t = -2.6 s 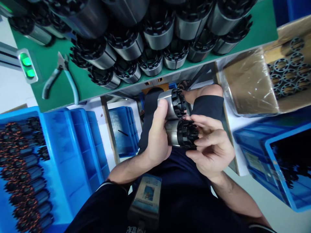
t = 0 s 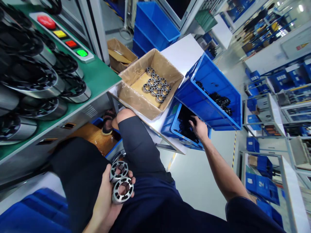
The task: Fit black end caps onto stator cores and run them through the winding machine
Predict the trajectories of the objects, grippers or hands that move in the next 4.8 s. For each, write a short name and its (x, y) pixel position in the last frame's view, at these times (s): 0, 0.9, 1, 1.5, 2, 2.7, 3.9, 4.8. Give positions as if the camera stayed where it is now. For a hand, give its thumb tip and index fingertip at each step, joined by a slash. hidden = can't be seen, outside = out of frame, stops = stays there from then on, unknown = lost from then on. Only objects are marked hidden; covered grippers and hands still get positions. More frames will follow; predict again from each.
steel stator core: (119, 170) (62, 219) (59, 217) (66, 209) (71, 208) (77, 206) outside (21, 211)
steel stator core: (122, 190) outside outside outside outside outside outside (58, 224)
black plastic end cap: hidden (43, 231) (39, 229) (48, 220) (54, 219) (61, 215) hidden hidden
black plastic end cap: hidden (81, 211) (78, 209) (84, 199) (83, 203) (88, 201) (20, 216) (39, 195)
black plastic end cap: hidden (108, 202) (105, 213) (106, 222) (105, 223) (107, 219) (106, 192) (82, 204)
left hand: (116, 164)/(126, 166) (85, 228)/(77, 183) (82, 229)/(75, 183) (86, 219)/(80, 178) (57, 228)/(86, 179) (61, 224)/(91, 177) outside/(50, 208) outside/(64, 190)
right hand: (189, 121)/(190, 117) (93, 220)/(74, 201) (92, 230)/(67, 200) (96, 222)/(70, 213) (95, 225)/(69, 202) (98, 223)/(79, 197) (112, 204)/(88, 191) (95, 215)/(65, 204)

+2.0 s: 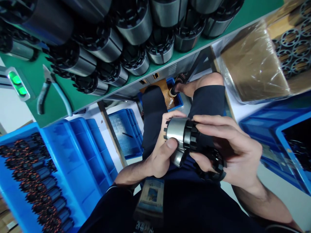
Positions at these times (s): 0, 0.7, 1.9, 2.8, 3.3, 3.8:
steel stator core: (176, 130) (179, 132) (147, 113) (154, 110) (165, 111) (163, 116)
steel stator core: (177, 156) (177, 158) (167, 136) (166, 134) (172, 135) (173, 140)
black plastic end cap: (190, 134) (193, 135) (157, 113) (163, 107) (174, 108) (175, 113)
black plastic end cap: (210, 164) (210, 162) (203, 139) (179, 133) (182, 135) (186, 140)
left hand: (175, 137)/(184, 116) (176, 136)/(187, 118) (133, 112)/(167, 120) (140, 103)/(173, 114) (155, 101)/(174, 108) (154, 109)/(173, 114)
right hand: (185, 154)/(194, 126) (186, 155)/(200, 128) (194, 150)/(199, 128) (178, 146)/(179, 125) (184, 148)/(184, 127) (187, 151)/(186, 133)

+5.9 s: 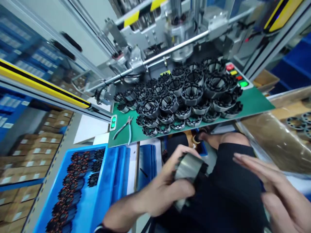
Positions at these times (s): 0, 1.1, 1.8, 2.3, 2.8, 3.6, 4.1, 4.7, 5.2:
steel stator core: hidden hidden hidden hidden outside (275, 154) (205, 173) (206, 162) (203, 162)
steel stator core: hidden hidden hidden hidden outside (278, 169) (209, 201) (213, 192) (209, 190)
black plastic end cap: hidden hidden hidden hidden hidden (239, 182) (220, 181) (217, 164) (215, 165)
black plastic end cap: hidden hidden hidden hidden hidden (285, 229) (250, 225) (260, 205) (222, 195)
right hand: (249, 191)/(237, 163) outside/(299, 212) unknown

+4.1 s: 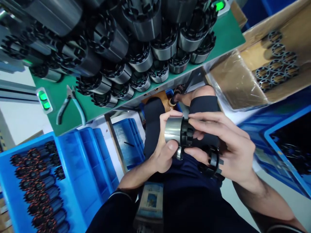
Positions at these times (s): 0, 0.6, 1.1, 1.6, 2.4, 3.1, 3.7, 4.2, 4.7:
steel stator core: (173, 130) (174, 119) (171, 120) (169, 118) (170, 117) (169, 117) (184, 130) (193, 131) (203, 143)
steel stator core: (178, 153) (182, 144) (178, 143) (175, 141) (175, 139) (185, 138) (190, 149) (194, 147) (198, 159)
black plastic end cap: (187, 133) (185, 118) (183, 119) (179, 117) (180, 116) (178, 112) hidden hidden hidden
black plastic end cap: (211, 162) (218, 141) (189, 143) (186, 141) (186, 141) (194, 133) hidden hidden hidden
left hand: (173, 144)/(179, 117) (176, 113)/(186, 110) (170, 109)/(185, 118) (163, 106)/(185, 118) (171, 105)/(181, 122) (167, 110)/(185, 116) (185, 115)/(189, 122) (189, 125)/(200, 132) (201, 135)/(210, 156)
right hand: (184, 152)/(188, 120) (204, 134)/(197, 120) (195, 140)/(188, 132) (183, 156)/(189, 128) (184, 157)/(189, 130) (177, 154)/(190, 124) (185, 156)/(194, 133) (270, 152)/(265, 140) (298, 145)/(287, 144)

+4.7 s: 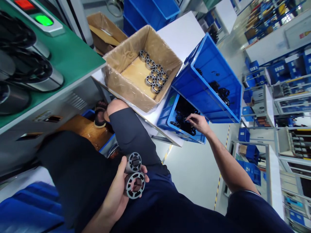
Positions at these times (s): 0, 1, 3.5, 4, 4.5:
steel stator core: (134, 162) (116, 164) hidden hidden (37, 196)
steel stator core: (135, 185) (120, 185) hidden hidden (65, 218)
black plastic end cap: hidden (180, 121) (79, 196) (77, 203) (52, 183)
black plastic end cap: hidden hidden (106, 210) (105, 210) (110, 196)
left hand: (129, 156)/(145, 170) (110, 157)/(124, 167) unknown
right hand: (187, 120)/(185, 121) (181, 127)/(178, 120) (95, 209)/(59, 194) (96, 207)/(55, 204) (114, 189)/(81, 195)

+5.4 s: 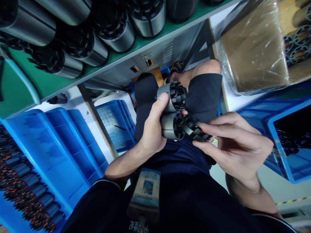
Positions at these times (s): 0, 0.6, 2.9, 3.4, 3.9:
steel stator core: (166, 98) (173, 97) (51, 179) hidden hidden
steel stator core: (172, 126) (174, 127) (55, 187) hidden hidden
black plastic end cap: (178, 96) (186, 96) hidden hidden hidden
black plastic end cap: (196, 130) (188, 128) hidden hidden hidden
left hand: (165, 83)/(185, 95) (177, 84)/(196, 97) (25, 189)/(52, 171) (154, 115)/(163, 101) (290, 49)/outside
right hand: (188, 141)/(200, 123) (185, 145)/(188, 127) unknown

